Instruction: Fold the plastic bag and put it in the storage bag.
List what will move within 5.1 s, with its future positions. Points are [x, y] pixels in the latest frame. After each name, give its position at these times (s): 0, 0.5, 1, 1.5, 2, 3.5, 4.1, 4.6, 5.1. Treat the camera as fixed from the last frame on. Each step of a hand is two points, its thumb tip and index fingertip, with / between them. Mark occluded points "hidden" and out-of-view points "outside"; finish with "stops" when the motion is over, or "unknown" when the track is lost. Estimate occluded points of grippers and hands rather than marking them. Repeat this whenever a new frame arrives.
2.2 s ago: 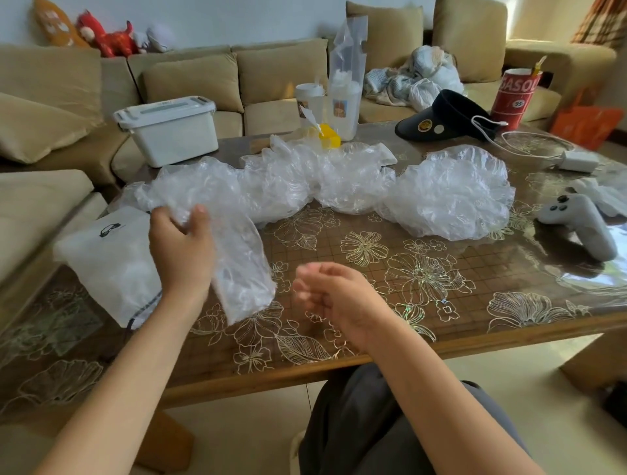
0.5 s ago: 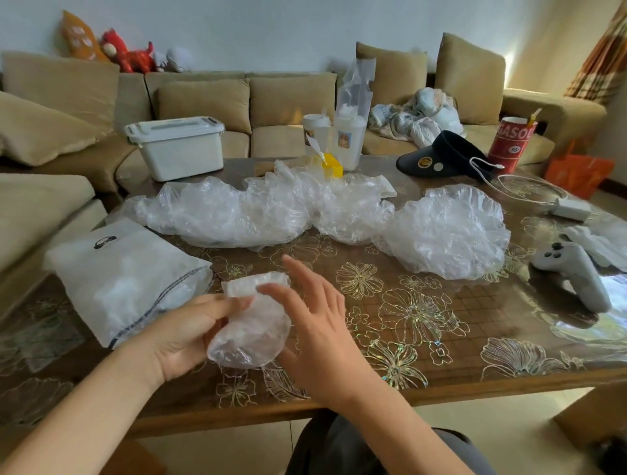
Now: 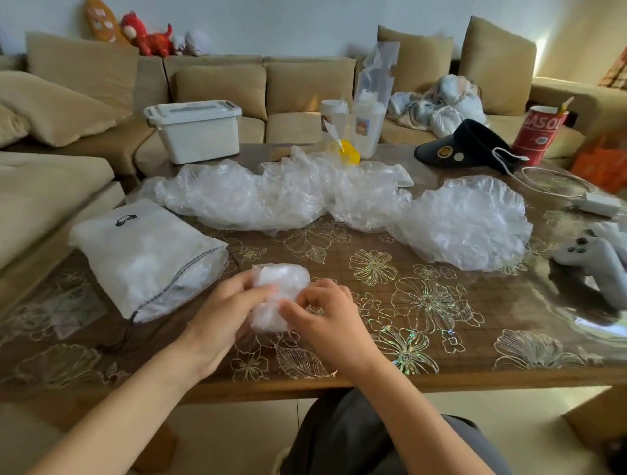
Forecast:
clear plastic bag: [278, 294] [283, 302] [248, 321] [176, 323] [216, 291] hidden hidden hidden hidden
clear plastic bag: hidden hidden hidden hidden hidden hidden [275, 203] [296, 225] [302, 267]
left hand: [284, 283]/[292, 275] [275, 305]/[287, 283] [222, 307]/[241, 313] [145, 306]/[160, 302] [165, 283]/[163, 242] [195, 283]/[178, 243] [180, 270]/[178, 257] [204, 286]/[200, 254] [266, 213]/[264, 223]
right hand: [273, 298]/[292, 326] [288, 315]/[287, 293] [276, 286]/[264, 280] [173, 320]/[185, 307] [214, 286]/[217, 280] [252, 261]/[245, 265] [227, 211]/[238, 201] [300, 208]/[297, 205] [324, 227]/[310, 232]

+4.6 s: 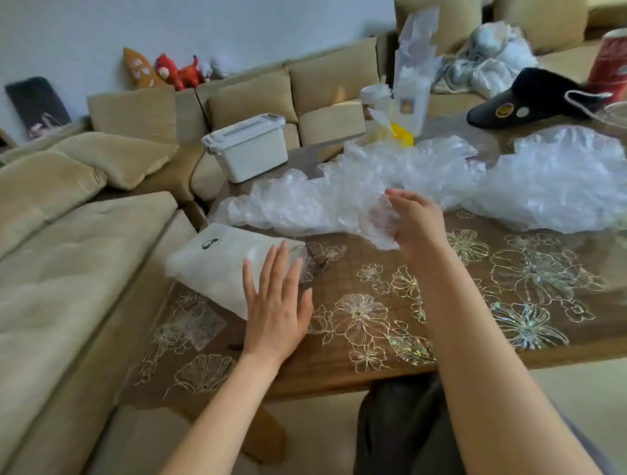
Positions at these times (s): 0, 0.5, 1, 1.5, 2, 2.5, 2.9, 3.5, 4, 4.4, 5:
clear plastic bag: [377, 215] [397, 255] [381, 264] [392, 290] [379, 299] [376, 278] [380, 288] [347, 288] [398, 307] [389, 283] [379, 283]
left hand: [310, 286]/[300, 258] [366, 209]/[353, 218] [338, 224]/[340, 237] [366, 242]/[360, 224] [368, 273]/[355, 248] [372, 322]/[366, 291] [409, 332]/[396, 308] [324, 286]/[335, 287] [377, 357]/[374, 306] [348, 282]/[349, 312] [343, 284]/[341, 294]
right hand: [383, 198]/[381, 196] [417, 212]/[404, 219] [408, 236]/[413, 240] [430, 223]/[417, 213] [380, 279]/[387, 241] [370, 290]/[368, 255] [440, 241]/[422, 239] [391, 269]/[385, 255] [439, 324]/[424, 299] [423, 271]/[452, 282] [416, 249]/[429, 239]

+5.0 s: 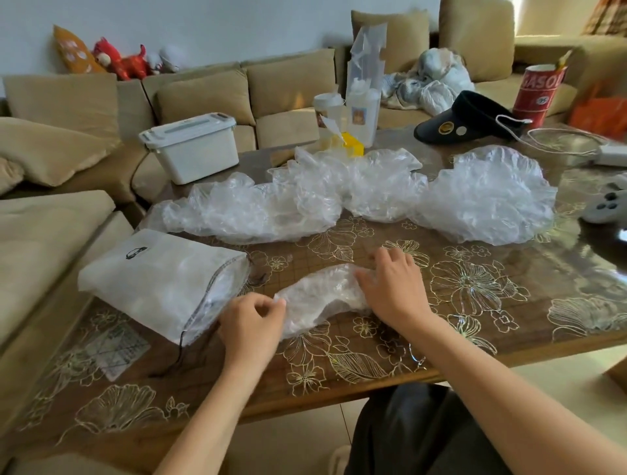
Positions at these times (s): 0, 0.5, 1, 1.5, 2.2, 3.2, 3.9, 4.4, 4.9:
clear plastic bag: [321, 297] [322, 321] [343, 273] [341, 245] [329, 254] [343, 242] [322, 236] [258, 298] [257, 298]
left hand: [282, 300]/[279, 311] [282, 260]/[284, 265] [340, 244]/[351, 247] [334, 248]/[341, 238] [330, 240]/[341, 246] [353, 252]/[346, 230] [317, 242]/[321, 236] [257, 302]/[266, 301] [215, 297]/[193, 261]
right hand: [358, 263]/[371, 251] [298, 292]/[286, 288] [343, 250]/[342, 253] [354, 247]/[337, 241] [359, 262]/[324, 223] [347, 252]/[363, 233] [352, 229]/[339, 223] [271, 304]/[267, 292] [263, 300]/[259, 289]

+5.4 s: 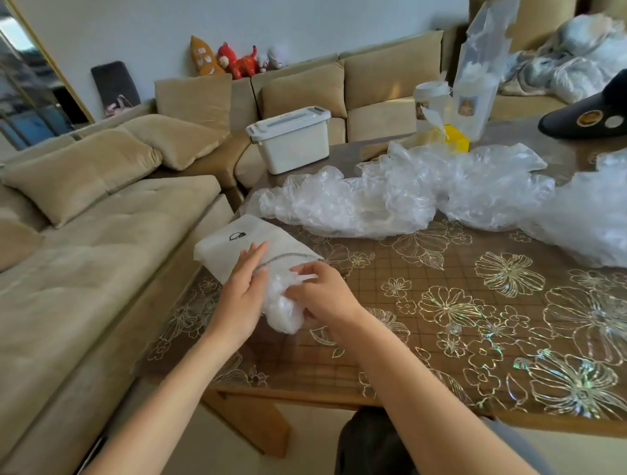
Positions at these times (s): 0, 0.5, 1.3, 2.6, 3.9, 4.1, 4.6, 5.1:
clear plastic bag: hidden hidden [390, 212] [479, 300] [430, 310] [425, 305] [421, 311] [420, 320]
white drawstring storage bag: [257, 257] [270, 267] [259, 261] stops
left hand: [261, 264]/[266, 236] [281, 292]/[290, 259] [303, 288]/[280, 257] [427, 287]/[438, 231] [376, 278]/[346, 274] [361, 275]/[363, 294] [355, 280]/[343, 274] [415, 305]/[406, 266]
right hand: [288, 293]/[290, 277] [300, 293]/[295, 286] [389, 235]/[384, 220] [524, 294]/[519, 249] [458, 275]/[485, 299] [462, 274]/[474, 284] [479, 272]/[489, 267] [426, 312]/[431, 269]

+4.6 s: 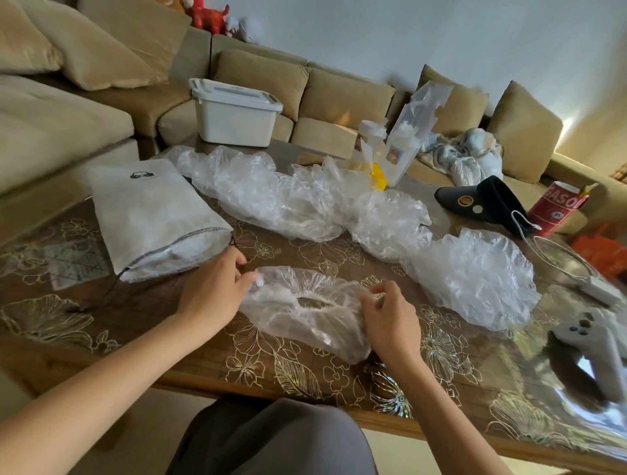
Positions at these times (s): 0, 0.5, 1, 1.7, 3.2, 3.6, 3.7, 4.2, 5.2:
clear plastic bag: [308, 310] [304, 318] [304, 322] [309, 331] [319, 298] [314, 304] [316, 300] [357, 280] [345, 281]
left hand: [256, 267]/[246, 258] [304, 302]/[307, 266] [275, 306]/[279, 309] [309, 300]/[326, 277] [280, 269]/[277, 278] [280, 274]/[262, 283] [285, 262]/[263, 281] [341, 197]/[336, 222] [338, 247]/[346, 239]
right hand: [363, 288]/[372, 286] [311, 311]/[327, 276] [336, 323]/[335, 317] [309, 308]/[315, 285] [353, 289]/[368, 311] [362, 289]/[366, 291] [362, 288]/[367, 281] [337, 264]/[335, 266] [364, 252]/[350, 241]

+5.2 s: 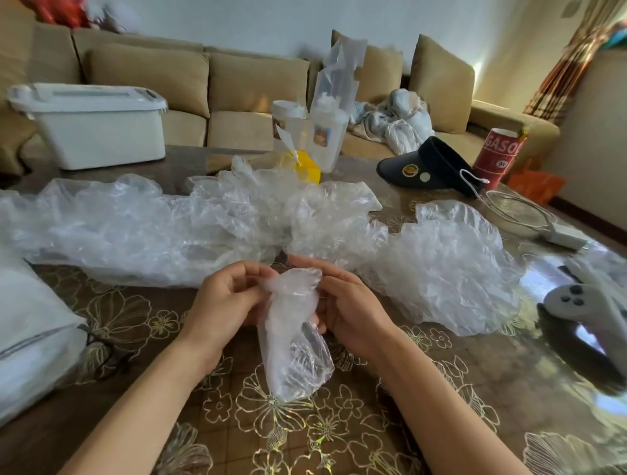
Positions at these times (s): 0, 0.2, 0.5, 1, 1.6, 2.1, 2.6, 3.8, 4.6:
clear plastic bag: [292, 331] [297, 332] [302, 334] [260, 291] [292, 282] [277, 286] [250, 351] outside hidden
white drawstring storage bag: [34, 338] [34, 338] [34, 338] [34, 338] [34, 338] [34, 338] [34, 338] outside outside
left hand: [271, 286]/[278, 274] [268, 273]/[279, 274] [302, 297]/[308, 291] [261, 267]/[262, 264] [309, 301]/[289, 294] [275, 285]/[280, 264] [235, 331]/[258, 350] outside outside
right hand: [308, 282]/[285, 272] [306, 287]/[294, 291] [309, 284]/[283, 276] [258, 318]/[254, 308] [280, 287]/[303, 260] [294, 295]/[283, 278] [242, 327]/[239, 310] outside [6, 381]/[17, 370]

